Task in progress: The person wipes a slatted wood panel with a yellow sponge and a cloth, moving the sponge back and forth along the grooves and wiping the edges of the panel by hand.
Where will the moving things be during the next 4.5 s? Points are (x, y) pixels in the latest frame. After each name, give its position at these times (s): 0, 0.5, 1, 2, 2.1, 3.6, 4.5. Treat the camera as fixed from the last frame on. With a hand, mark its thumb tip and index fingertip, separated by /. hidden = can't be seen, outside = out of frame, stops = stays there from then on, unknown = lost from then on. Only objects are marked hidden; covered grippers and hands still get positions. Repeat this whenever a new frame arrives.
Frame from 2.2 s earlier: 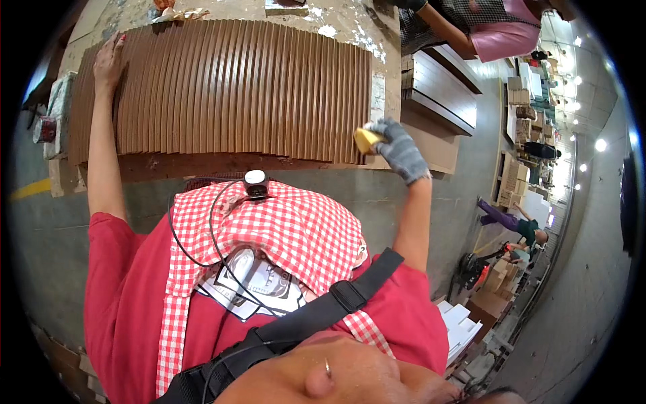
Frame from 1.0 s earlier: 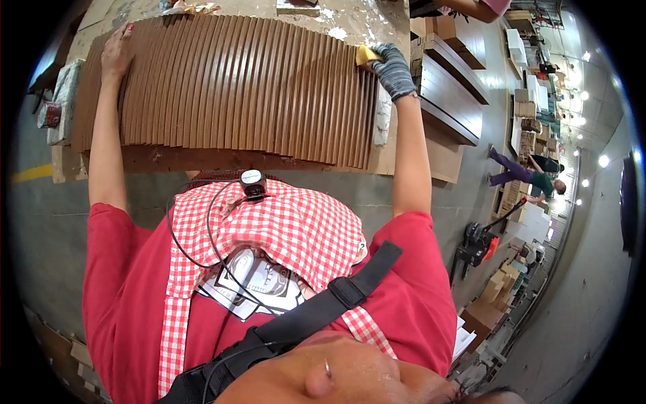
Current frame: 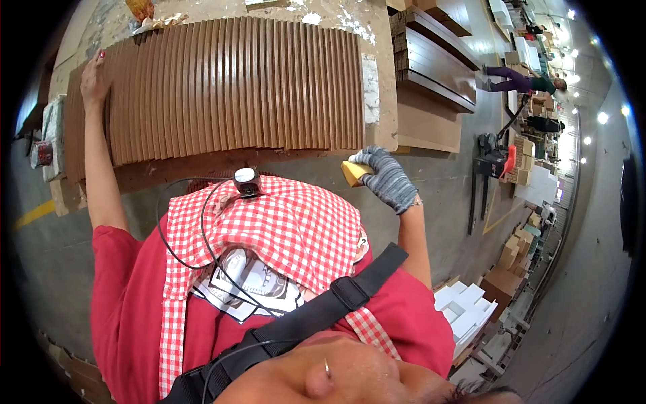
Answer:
yellow sponge: (354, 172) (333, 25) (339, 28) (353, 171) (357, 177) (369, 132) (367, 41)
left hand: (99, 60)/(100, 50) (101, 61)/(103, 47) (108, 57)/(106, 43) (110, 60)/(109, 46) (112, 57)/(113, 43) (146, 44)/(143, 33) (147, 41)/(143, 31)
right hand: (361, 173)/(357, 153) (338, 31)/(340, 16) (343, 33)/(345, 20) (361, 173)/(358, 153) (362, 178)/(359, 157) (377, 140)/(373, 124) (368, 48)/(372, 34)

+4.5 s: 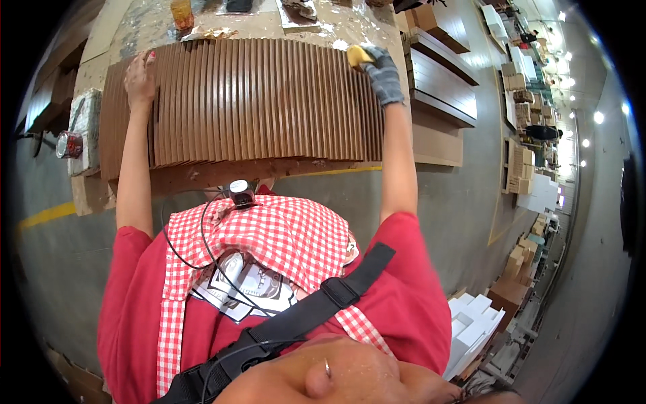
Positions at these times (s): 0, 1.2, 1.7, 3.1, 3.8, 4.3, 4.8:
yellow sponge: (356, 56) (347, 153) (347, 167) (331, 59) (333, 159) (335, 170) (323, 56)
right hand: (358, 62)/(361, 47) (357, 156)/(349, 143) (360, 172)/(355, 157) (334, 66)/(332, 53) (345, 161)/(335, 148) (345, 171)/(338, 156) (323, 54)/(325, 47)

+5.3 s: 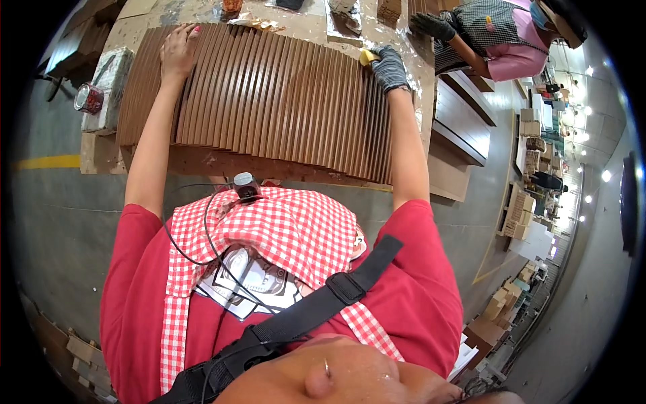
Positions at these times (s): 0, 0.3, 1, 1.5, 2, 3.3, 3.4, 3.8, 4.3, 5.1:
yellow sponge: (366, 57) (364, 55) (365, 55) (355, 105) (351, 176) (351, 83) (352, 76) (343, 121) (339, 170) (345, 56)
right hand: (372, 58)/(371, 50) (371, 55)/(372, 47) (370, 55)/(370, 48) (362, 111)/(363, 104) (358, 183)/(353, 168) (354, 84)/(353, 71) (356, 81)/(356, 69) (354, 130)/(350, 115) (349, 177)/(345, 161) (349, 63)/(350, 52)

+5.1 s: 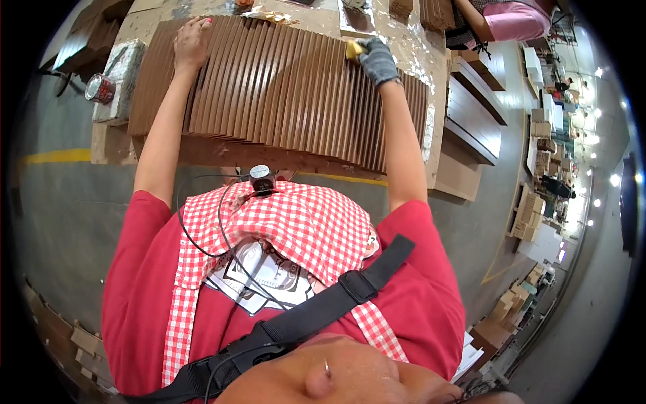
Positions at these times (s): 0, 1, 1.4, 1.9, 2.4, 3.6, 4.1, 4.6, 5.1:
yellow sponge: (353, 49) (335, 174) (336, 173) (348, 136) (358, 43) (393, 156) (357, 102) (366, 36) (374, 60)
left hand: (206, 26)/(204, 18) (204, 29)/(204, 19) (205, 28)/(205, 19) (205, 29)/(203, 19) (206, 28)/(206, 18) (203, 35)/(202, 26) (200, 60)/(193, 45) unknown
right hand: (358, 56)/(359, 45) (345, 173)/(339, 153) (346, 176)/(341, 157) (354, 142)/(355, 125) (360, 46)/(362, 36) (392, 167)/(401, 150) (365, 107)/(365, 92) (370, 41)/(371, 29) (378, 66)/(377, 54)

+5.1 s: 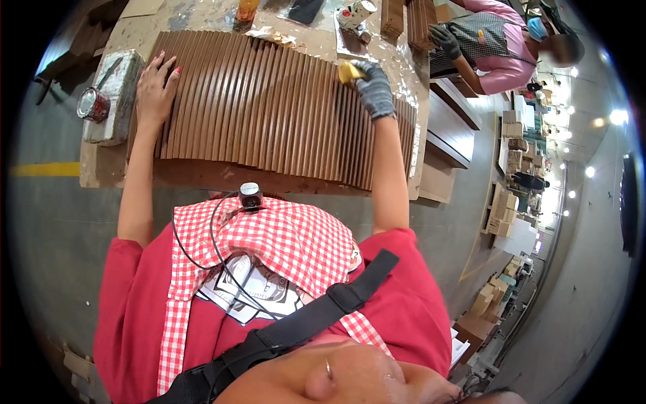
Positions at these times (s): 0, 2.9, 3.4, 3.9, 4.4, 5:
yellow sponge: (348, 73) (349, 103) (332, 79) (319, 175) (330, 156) (337, 53)
right hand: (352, 79)/(351, 66) (348, 117)/(357, 101) (328, 84)/(332, 74) (327, 182)/(325, 164) (334, 162)/(335, 144) (334, 59)/(339, 46)

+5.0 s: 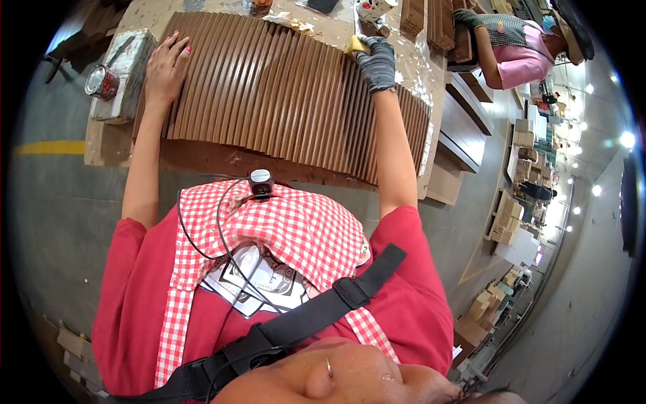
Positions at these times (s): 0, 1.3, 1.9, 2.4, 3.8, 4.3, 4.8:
yellow sponge: (354, 45) (327, 167) (350, 110) (332, 58) (339, 40) (319, 139) (314, 177)
left hand: (187, 53)/(184, 36) (203, 48)/(199, 32) (198, 50)/(195, 35) (201, 49)/(198, 33) (201, 49)/(198, 33) (201, 50)/(197, 35) (196, 52)/(192, 37)
right hand: (352, 50)/(357, 39) (334, 171)/(329, 153) (350, 119)/(359, 99) (338, 67)/(339, 56) (339, 44)/(342, 31) (322, 147)/(322, 132) (318, 182)/(316, 161)

